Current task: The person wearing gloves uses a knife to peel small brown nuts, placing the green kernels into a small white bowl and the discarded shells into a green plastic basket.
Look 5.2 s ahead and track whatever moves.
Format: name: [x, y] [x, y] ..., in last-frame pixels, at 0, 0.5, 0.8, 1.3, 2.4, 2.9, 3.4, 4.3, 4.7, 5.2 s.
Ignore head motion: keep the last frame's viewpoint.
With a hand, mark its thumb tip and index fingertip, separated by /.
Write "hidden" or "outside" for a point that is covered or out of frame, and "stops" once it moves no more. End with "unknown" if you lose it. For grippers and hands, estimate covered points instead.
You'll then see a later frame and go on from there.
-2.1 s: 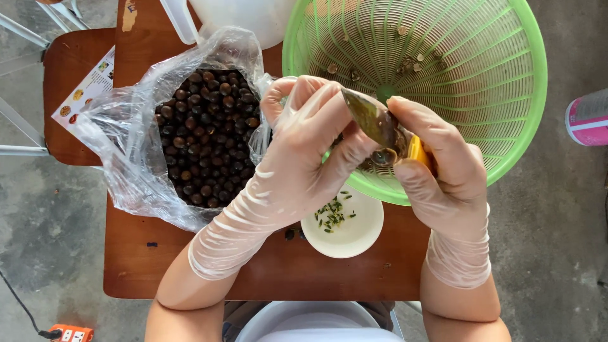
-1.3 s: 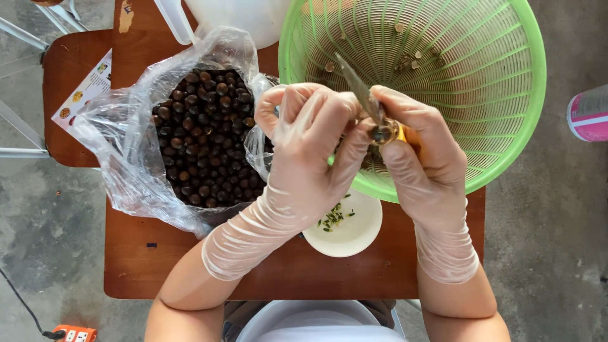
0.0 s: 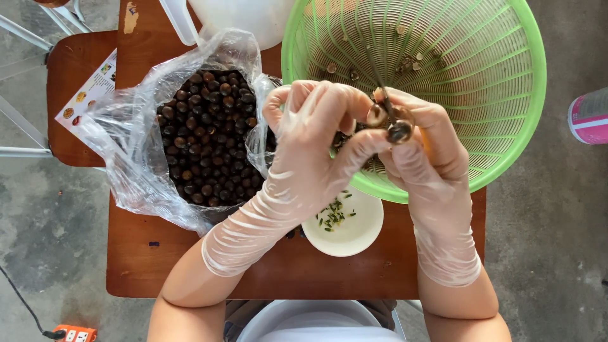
knife with yellow handle: [390, 110] [422, 95] [393, 98] [404, 100] [400, 133] [405, 143] [415, 143] [406, 148] stops
small brown nut with green kernel: [378, 116] [379, 113] [353, 92] [364, 98] [375, 120] [381, 132] [384, 129] [384, 132] [386, 128] [390, 133]
left hand: [382, 132]/[362, 118] [380, 126]/[373, 119] [358, 105]/[356, 105] [367, 106]/[367, 96] [372, 137]/[374, 109] [379, 158]/[374, 123] [380, 146]/[378, 120] [381, 155]/[380, 120] [386, 153]/[385, 123] [388, 151]/[388, 120]
right hand: [404, 142]/[387, 101] [446, 97]/[385, 82] [423, 95]/[383, 107] [445, 98]/[397, 65] [422, 164]/[388, 112] [430, 181]/[392, 124] [439, 177]/[409, 135] [430, 183]/[396, 129] [420, 185]/[402, 117] [419, 188]/[410, 126]

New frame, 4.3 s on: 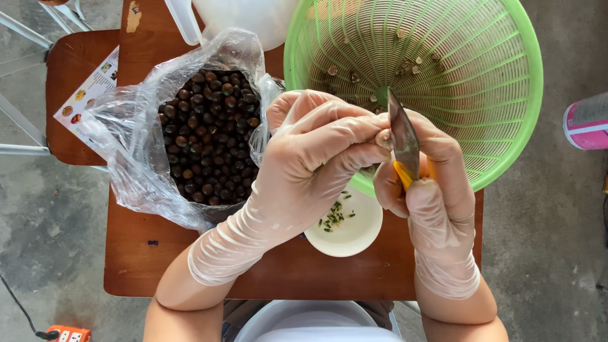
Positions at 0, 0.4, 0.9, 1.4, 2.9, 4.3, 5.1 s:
knife with yellow handle: [407, 155] [403, 155] [405, 155] [393, 153] [438, 143] [432, 136] [420, 144]
small brown nut with green kernel: [385, 139] [388, 135] [391, 140] [386, 142] [393, 123] [387, 131] [387, 132]
left hand: [382, 161]/[381, 127] [387, 159]/[386, 130] [389, 157]/[389, 127] [383, 157]/[385, 131] [383, 137]/[386, 120] [379, 146]/[387, 122] [379, 146]/[390, 122]
right hand: [430, 189]/[397, 136] [420, 192]/[403, 124] [420, 194]/[410, 132] [408, 191]/[411, 136] [395, 152]/[405, 111] [391, 140]/[402, 129] [392, 140]/[403, 140]

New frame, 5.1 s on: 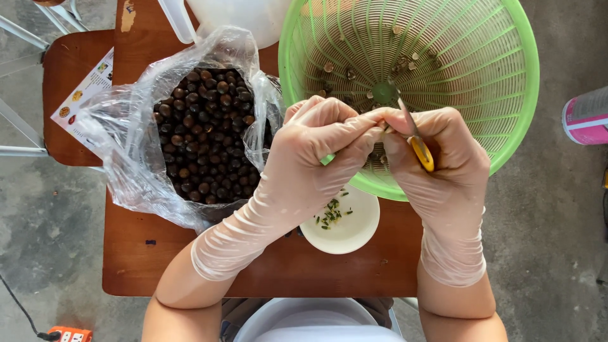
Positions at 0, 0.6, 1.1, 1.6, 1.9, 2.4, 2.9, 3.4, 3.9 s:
knife with yellow handle: [416, 138] [440, 127] [388, 19] [420, 87] [434, 117] [418, 185] [417, 183] [418, 186] [416, 179]
small brown nut with green kernel: [384, 125] [376, 107] [355, 111] [332, 115] [318, 118] [330, 160] [335, 166] [339, 177] [345, 187]
left hand: [376, 140]/[387, 116] [355, 115]/[379, 108] [23, 51]/[78, 73] [193, 66]/[219, 66] [310, 132]/[327, 105] [325, 171]/[338, 149] [328, 176]/[341, 155] [331, 185]/[348, 171] [336, 189]/[353, 187]
right hand: [389, 135]/[400, 134] [391, 141]/[401, 120] [363, 42]/[370, 30] outside/[382, 4] [446, 133]/[430, 124] [430, 198]/[426, 178] [428, 196]/[426, 178] [427, 198]/[425, 178] [432, 186]/[421, 170]

